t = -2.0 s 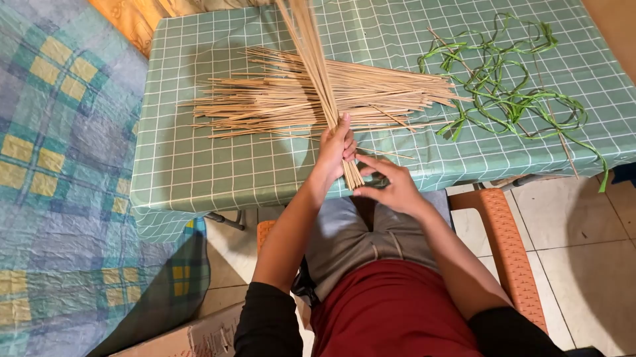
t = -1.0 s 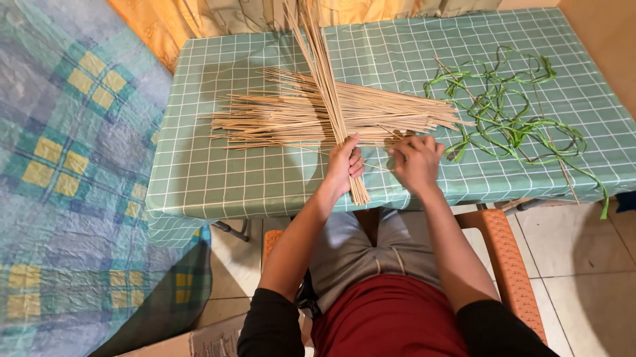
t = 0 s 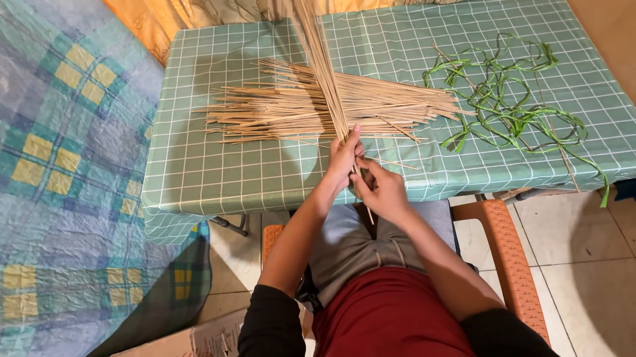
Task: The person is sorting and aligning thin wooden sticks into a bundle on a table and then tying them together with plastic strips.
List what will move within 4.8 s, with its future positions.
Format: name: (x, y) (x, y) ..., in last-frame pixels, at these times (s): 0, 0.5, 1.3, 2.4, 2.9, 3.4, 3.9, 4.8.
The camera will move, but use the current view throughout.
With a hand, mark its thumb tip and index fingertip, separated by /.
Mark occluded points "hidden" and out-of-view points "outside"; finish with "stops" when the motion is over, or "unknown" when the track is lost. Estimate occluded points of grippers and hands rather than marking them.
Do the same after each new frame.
thin wooden stick: hidden hidden hidden hidden hidden (347, 120) (330, 93) hidden
left hand: (359, 124)/(357, 144) (353, 125)/(352, 145) (352, 124)/(351, 147) (355, 125)/(349, 146) (355, 127)/(350, 142) (343, 123)/(350, 140) (360, 127)/(355, 140) (349, 123)/(350, 148)
right hand: (355, 176)/(357, 165) (368, 216)/(357, 173) (359, 215)/(358, 172) (382, 247)/(372, 232) (396, 156)/(397, 146) (426, 147)/(426, 148) (359, 174)/(360, 173) (358, 208)/(361, 172)

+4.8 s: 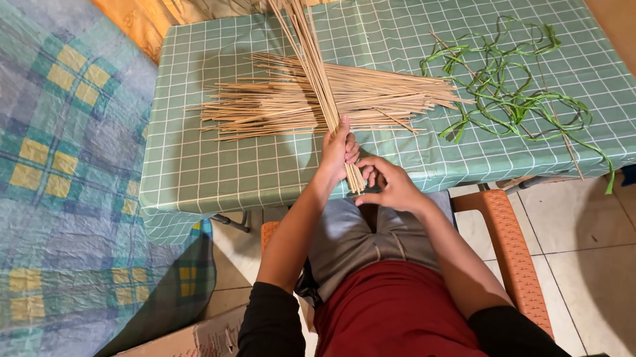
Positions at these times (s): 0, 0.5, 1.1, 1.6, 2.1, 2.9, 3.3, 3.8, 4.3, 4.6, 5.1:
thin wooden stick: hidden hidden (371, 110) (388, 106) (478, 114) (335, 89) hidden hidden hidden hidden hidden
thin wooden stick: hidden hidden hidden hidden hidden hidden (338, 130) (338, 130) (338, 130) (350, 119) (321, 75)
left hand: (345, 114)/(347, 140) (337, 114)/(349, 132) (345, 115)/(349, 132) (347, 115)/(348, 131) (352, 119)/(352, 132) (368, 121)/(360, 135) (353, 115)/(354, 136) (350, 116)/(353, 134) stops
right hand: (357, 201)/(359, 165) (375, 147)/(378, 137) (411, 128)/(412, 128) (469, 120)/(462, 120) (599, 138)/(585, 144) (363, 180)/(375, 153) (359, 197)/(363, 161) (367, 171)/(368, 151) (388, 135)/(389, 132) (424, 129)/(424, 125) (358, 160)/(356, 153)

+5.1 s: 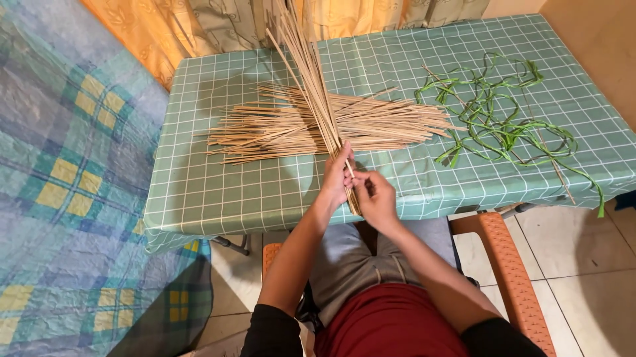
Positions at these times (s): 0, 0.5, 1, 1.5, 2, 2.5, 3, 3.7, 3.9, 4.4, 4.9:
bundle of thin wooden sticks: (324, 113) (323, 113) (322, 115) (324, 113) (316, 125) (315, 126) (327, 119) (331, 120) (334, 117) (328, 116) (325, 114)
thin wooden stick: (322, 104) (328, 114) (330, 126) hidden hidden hidden hidden hidden hidden hidden hidden
left hand: (347, 142)/(353, 157) (356, 145)/(352, 158) (358, 150)/(351, 158) (359, 148)/(350, 160) (343, 141)/(344, 158) (339, 141)/(340, 160) (353, 141)/(350, 156) (351, 140)/(350, 158) (355, 140)/(353, 156) (345, 137)/(350, 147) (345, 139)/(350, 147)
right hand: (356, 181)/(354, 175) (352, 194)/(352, 179) (353, 199)/(352, 176) (352, 215)/(352, 178) (355, 233)/(350, 172) (357, 233)/(348, 176) (350, 219)/(353, 173) (346, 227)/(348, 173) (348, 218)/(350, 174) (382, 116)/(377, 108) (393, 123)/(391, 117)

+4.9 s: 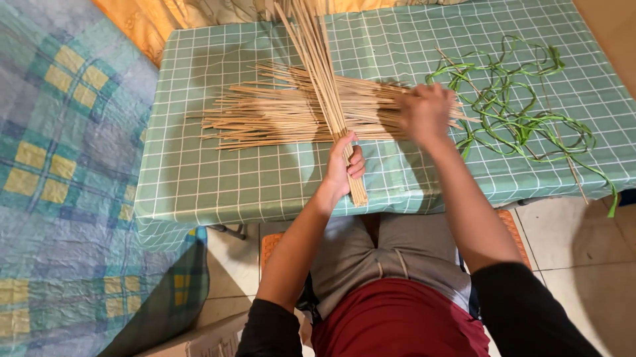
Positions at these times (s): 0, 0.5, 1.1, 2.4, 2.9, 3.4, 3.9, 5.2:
thin wooden stick: (353, 97) (363, 120) (357, 136) (348, 129) hidden hidden hidden hidden
thin wooden stick: hidden hidden hidden hidden hidden hidden (368, 125) (484, 103)
left hand: (351, 131)/(356, 140) (352, 132)/(356, 140) (357, 136)/(357, 153) (353, 133)/(354, 157) (351, 132)/(352, 150) (353, 134)/(351, 147) (353, 134)/(351, 147) (361, 140)/(356, 151)
right hand: (402, 113)/(400, 107) (423, 145)/(414, 140) (353, 210)/(355, 196) (359, 239)/(368, 202) (361, 206)/(373, 191) (408, 139)/(411, 125) (419, 133)/(421, 137) (539, 143)/(543, 152)

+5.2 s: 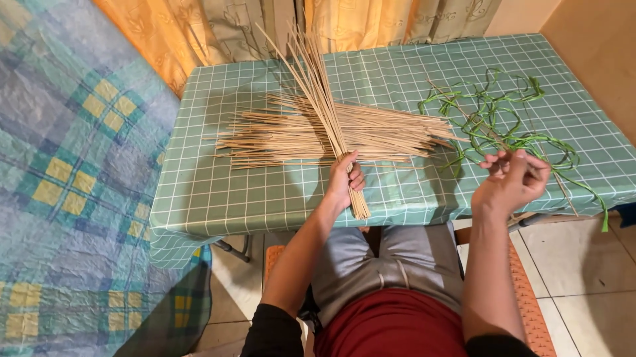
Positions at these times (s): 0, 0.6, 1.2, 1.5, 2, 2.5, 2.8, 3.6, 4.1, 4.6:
thin wooden stick: (467, 117) (335, 123) hidden hidden hidden hidden hidden hidden hidden hidden
thin wooden stick: hidden hidden hidden hidden hidden (370, 144) (401, 147) (334, 124) stops
left hand: (359, 153)/(356, 163) (362, 152)/(356, 164) (349, 147)/(350, 165) (350, 146)/(350, 165) (351, 148)/(348, 165) (355, 154)/(346, 163) (353, 155)/(347, 161) (358, 150)/(354, 161) (349, 146)/(352, 164) (340, 143)/(349, 162)
right hand: (519, 151)/(524, 158) (371, 198)/(373, 198) (360, 216)/(366, 188) (365, 212)/(366, 185) (395, 169)/(394, 162) (433, 167)/(428, 162) (461, 159)/(461, 158) (363, 207)/(361, 199) (379, 179)/(377, 180) (404, 181)/(400, 170)

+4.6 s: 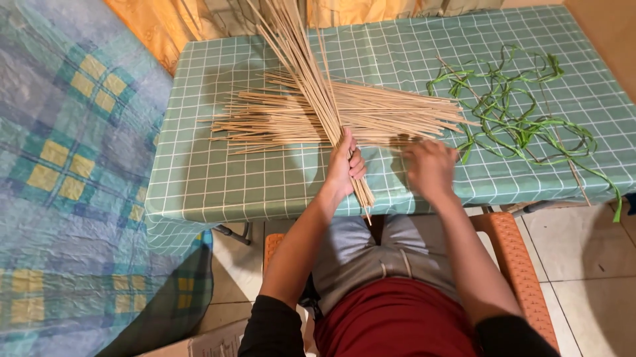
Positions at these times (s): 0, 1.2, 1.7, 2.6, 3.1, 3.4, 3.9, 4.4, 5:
thin wooden stick: (343, 145) (349, 110) (343, 116) (337, 118) hidden hidden hidden hidden hidden
left hand: (342, 128)/(352, 148) (363, 146)/(353, 157) (369, 144)/(367, 150) (344, 129)/(352, 152) (343, 127)/(349, 148) (343, 127)/(347, 147) (347, 129)/(350, 146) (349, 127)/(352, 146) (341, 130)/(354, 152)
right hand: (409, 167)/(406, 156) (374, 190)/(372, 180) (370, 192)/(367, 183) (364, 232)/(367, 180) (366, 225)/(371, 176) (372, 209)/(369, 186) (386, 170)/(383, 168) (415, 142)/(419, 136) (392, 173)/(388, 161)

